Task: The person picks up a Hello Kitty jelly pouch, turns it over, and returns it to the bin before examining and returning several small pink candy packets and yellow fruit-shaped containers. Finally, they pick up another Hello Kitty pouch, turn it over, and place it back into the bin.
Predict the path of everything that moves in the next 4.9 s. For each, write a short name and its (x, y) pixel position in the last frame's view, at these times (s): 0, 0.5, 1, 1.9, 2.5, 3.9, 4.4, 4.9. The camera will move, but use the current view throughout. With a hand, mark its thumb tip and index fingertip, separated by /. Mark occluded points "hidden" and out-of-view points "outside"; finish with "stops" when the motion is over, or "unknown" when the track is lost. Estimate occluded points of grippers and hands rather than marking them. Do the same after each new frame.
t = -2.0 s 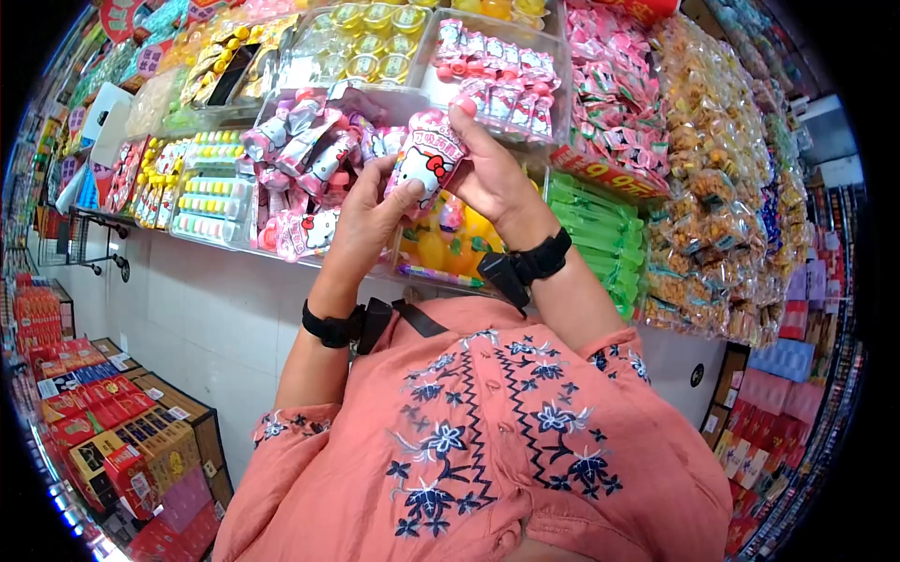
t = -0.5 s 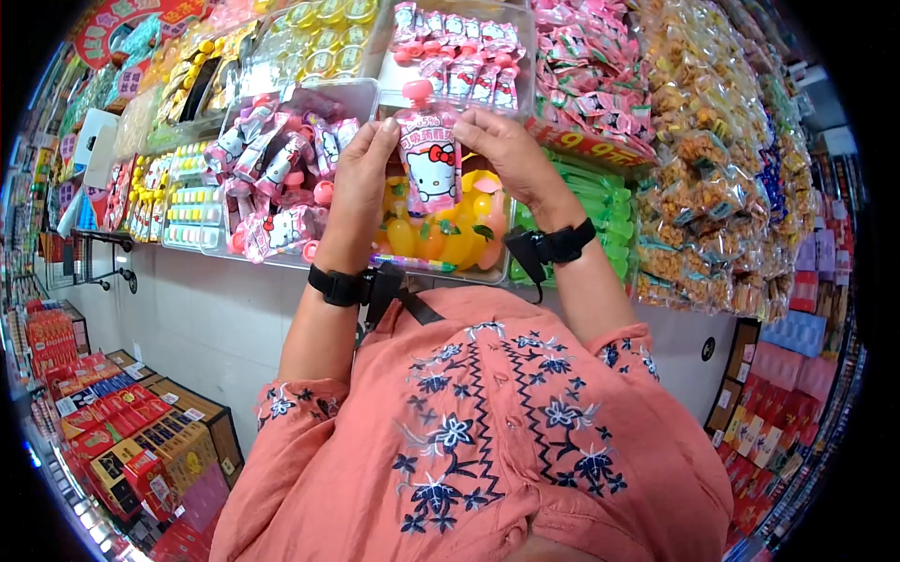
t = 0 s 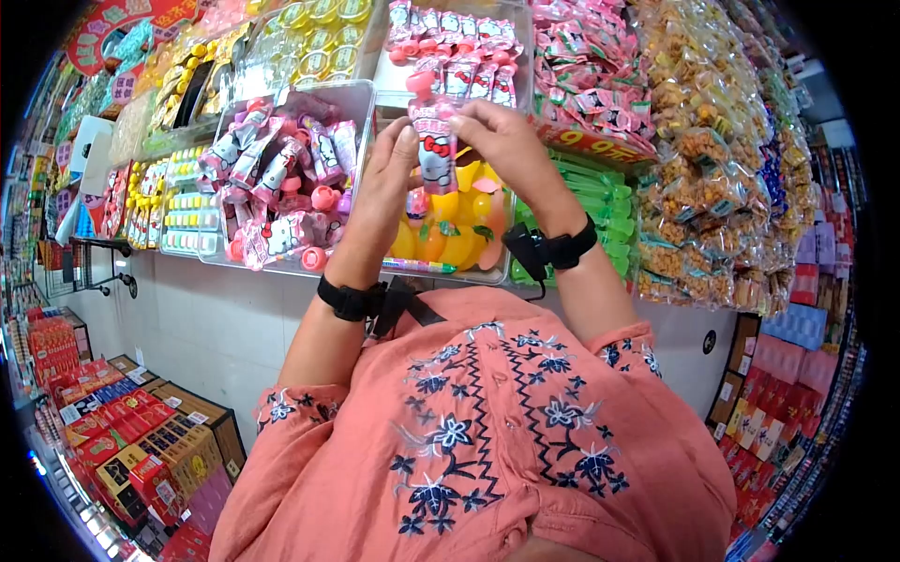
pink Hello Kitty jelly pouch: (435, 145) (421, 152) (424, 155) (455, 137) (437, 73) (397, 73) stops
left hand: (404, 127)/(423, 124) (368, 119)/(440, 116) (377, 121)/(438, 124) (451, 112)/(440, 110) (412, 53)/(400, 51) (421, 97)/(407, 83) (437, 109)/(423, 88) (206, 176)/(202, 163)
right hand: (453, 119)/(448, 131) (464, 96)/(458, 102) (453, 125)/(450, 135) (475, 95)/(465, 101) (437, 58)/(441, 61) (403, 52)/(408, 46) (411, 68)/(406, 73) (459, 66)/(447, 65)

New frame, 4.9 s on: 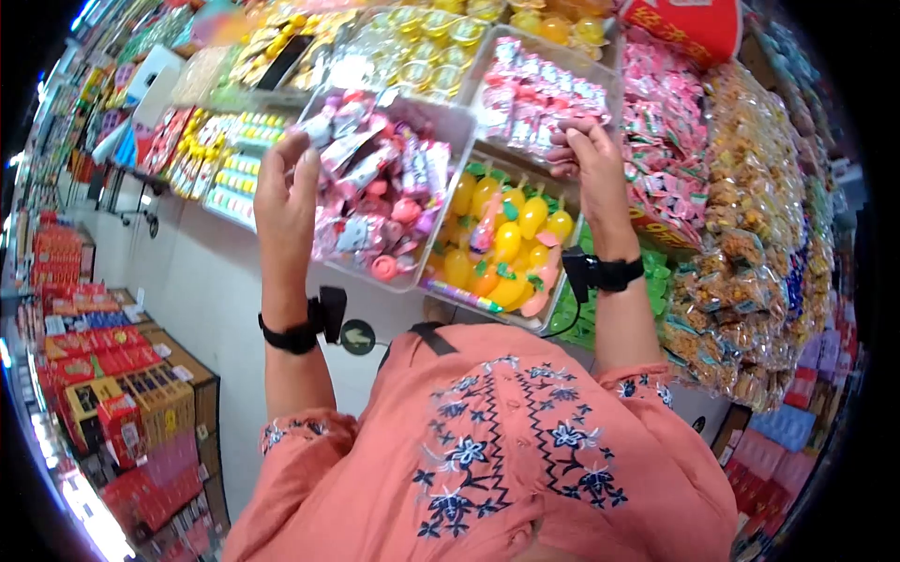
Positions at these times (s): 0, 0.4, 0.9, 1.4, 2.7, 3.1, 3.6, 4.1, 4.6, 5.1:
pink Hello Kitty jelly pouch: (349, 148) (349, 148) (349, 148) (332, 152) (442, 167) (512, 167) (543, 152) (524, 122) (500, 121) (496, 123)
left hand: (311, 154)/(306, 138) (325, 167)/(304, 146) (347, 166)/(332, 140) (324, 169)/(314, 153) (398, 177)/(422, 184) (484, 172)/(504, 184) (547, 182)/(535, 144) (526, 164)/(513, 137) (502, 35)/(482, 26) (496, 56)/(487, 55)
right hand: (572, 131)/(560, 126) (476, 168)/(466, 166) (442, 181)/(435, 180) (415, 171)/(408, 170) (499, 125)/(473, 128) (552, 144)/(530, 147) (567, 135)/(559, 144) (517, 79)/(521, 89) (491, 86)/(496, 90) (484, 93)/(492, 97)

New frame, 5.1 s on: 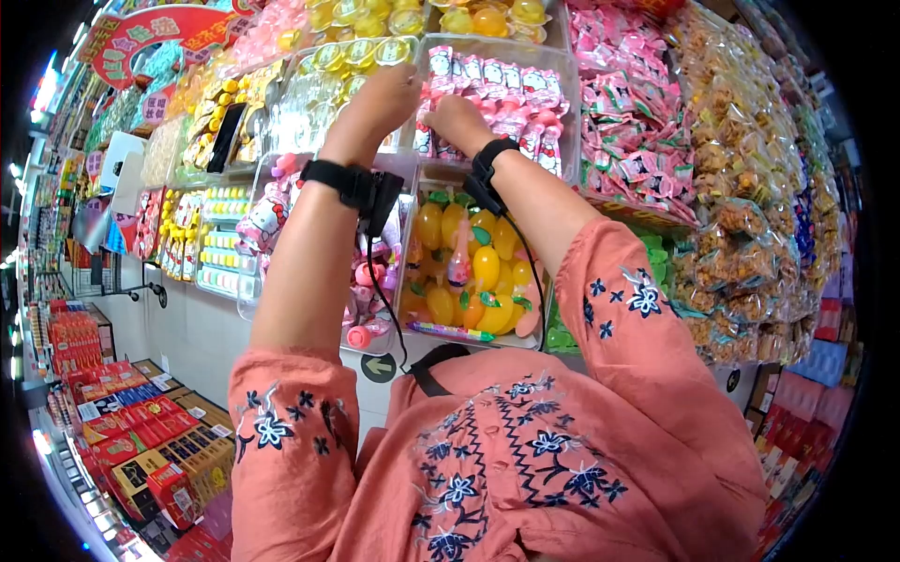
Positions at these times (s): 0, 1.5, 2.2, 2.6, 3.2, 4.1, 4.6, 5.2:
pink Hello Kitty jelly pouch: (444, 146) (448, 142) (446, 143) (447, 143) (452, 129) stops
pink Hello Kitty jelly pouch: (331, 238) (331, 238) (331, 238) (331, 238) (331, 238) (331, 238) (307, 231) (349, 237)
left hand: (419, 82)/(411, 82) (438, 110)/(436, 121) (443, 131)/(433, 134) (445, 134)/(438, 133) (390, 70)/(383, 58) (330, 284)/(294, 252) (286, 255)/(286, 236) (312, 266)/(327, 240)
right hand: (423, 119)/(434, 119) (453, 134)/(452, 132) (465, 136)/(464, 136) (465, 136)/(466, 136) (478, 149)/(479, 158) (348, 260)/(348, 246) (352, 228)/(363, 205) (359, 218)/(363, 213)

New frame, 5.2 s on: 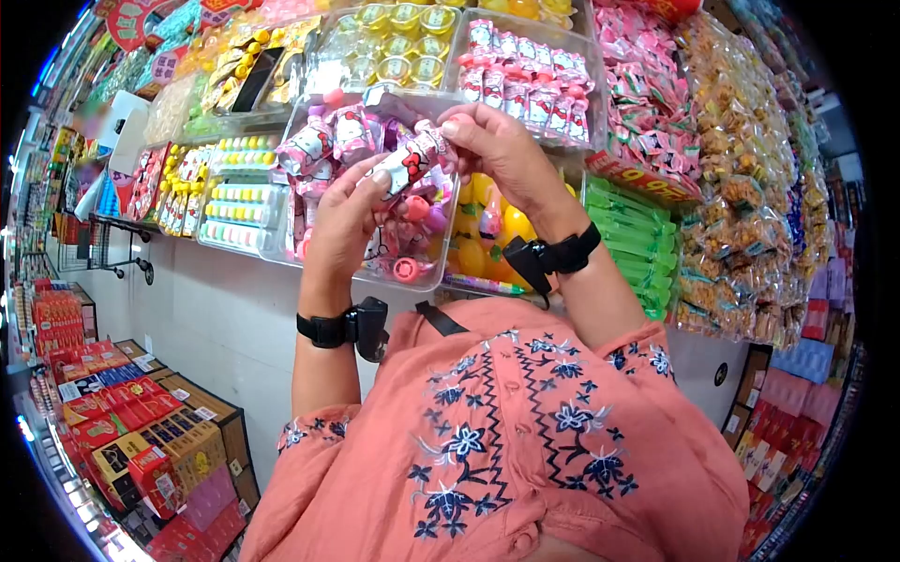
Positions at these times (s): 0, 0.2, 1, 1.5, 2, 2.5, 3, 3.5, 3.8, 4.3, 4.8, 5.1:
pink Hello Kitty jelly pouch: (409, 162) (421, 158) (480, 145) (511, 156) (529, 172) (522, 153) (528, 122) (483, 91) (475, 92) (477, 97) (493, 94) (493, 94)
left hand: (381, 174)/(392, 157) (399, 172)/(398, 154) (458, 164)/(452, 148) (481, 170)/(477, 168) (502, 177)/(515, 186) (497, 155)/(508, 170) (490, 168)/(489, 166) (447, 187)/(447, 180) (437, 188)/(439, 184) (442, 187)/(443, 187) (419, 186)/(424, 183) (413, 178)/(419, 178)
right hand: (449, 123)/(443, 127) (467, 127)/(460, 122) (529, 128)/(513, 135) (563, 134)/(550, 146) (566, 144)/(560, 158) (565, 129)/(543, 133) (544, 100)/(530, 93) (474, 63)/(485, 60) (463, 68)/(471, 72) (468, 68)/(474, 70) (501, 55)/(501, 68) (522, 79)/(520, 91)

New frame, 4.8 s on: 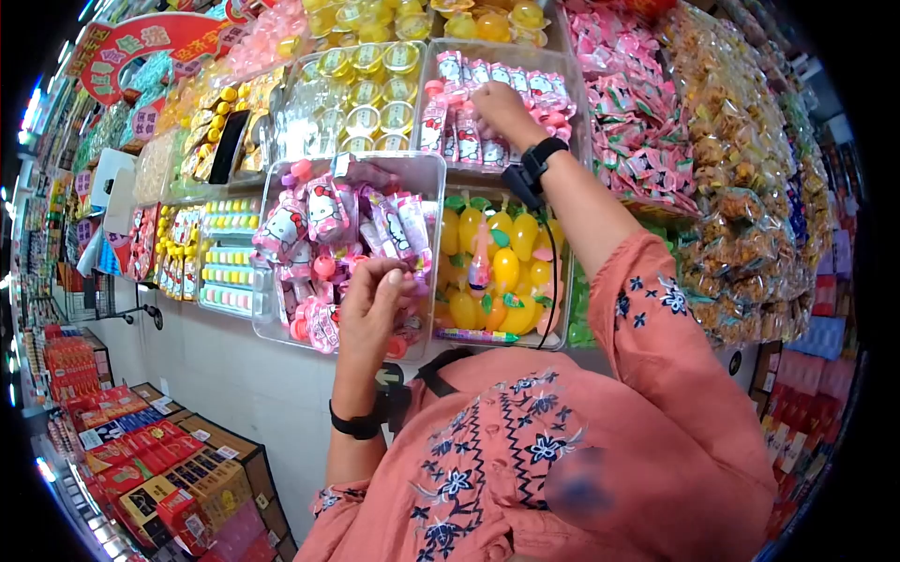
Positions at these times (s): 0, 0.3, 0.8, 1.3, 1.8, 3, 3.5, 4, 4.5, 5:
left hand: (393, 274)/(398, 266) (385, 268)/(392, 262) (405, 279)/(411, 272) (412, 278)/(417, 273) (411, 274)/(417, 270) (397, 273)/(403, 271) (398, 272)/(404, 270) (398, 272)/(404, 270) (400, 246)/(400, 242) (438, 95)/(443, 82)
right hand: (471, 95)/(472, 108) (496, 118)/(496, 130) (479, 138)/(483, 136) (484, 142)/(487, 139) (487, 142)/(487, 139) (481, 126)/(471, 101) (481, 125)/(466, 97) (472, 117)/(468, 105) (457, 123)/(456, 127) (458, 125)/(460, 128)

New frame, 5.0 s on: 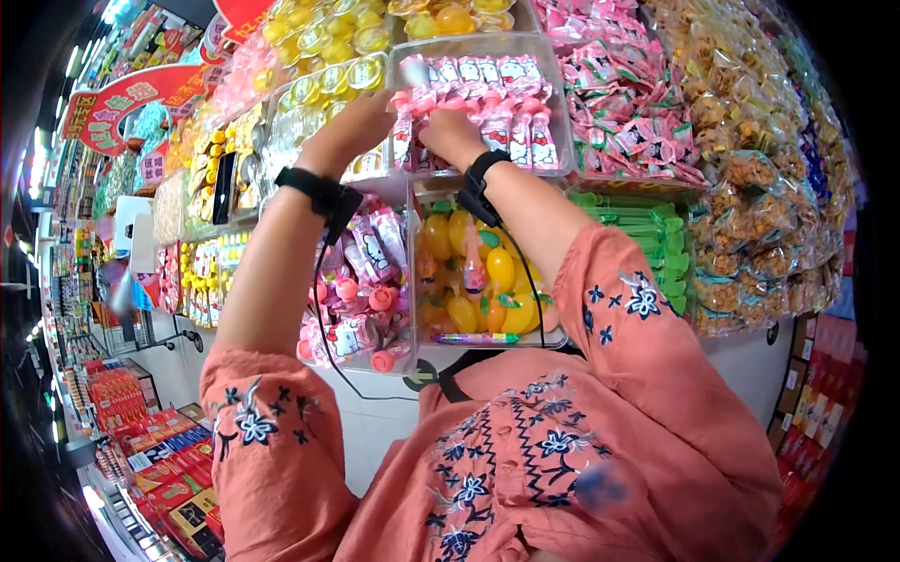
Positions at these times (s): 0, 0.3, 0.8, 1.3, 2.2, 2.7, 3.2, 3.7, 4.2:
left hand: (392, 110)/(398, 95) (407, 122)/(407, 97) (417, 132)/(409, 110) (420, 122)/(409, 106) (422, 349)/(420, 322) (398, 357)/(400, 333) (356, 349)/(364, 329) (278, 346)/(284, 326) (285, 359)/(280, 342)
right hand: (427, 132)/(432, 134) (427, 131)/(432, 134) (429, 134)/(432, 136) (435, 139)/(436, 139) (463, 299)/(462, 297) (454, 320)/(455, 317) (431, 310)/(435, 306) (401, 294)/(402, 289) (348, 341)/(350, 326)

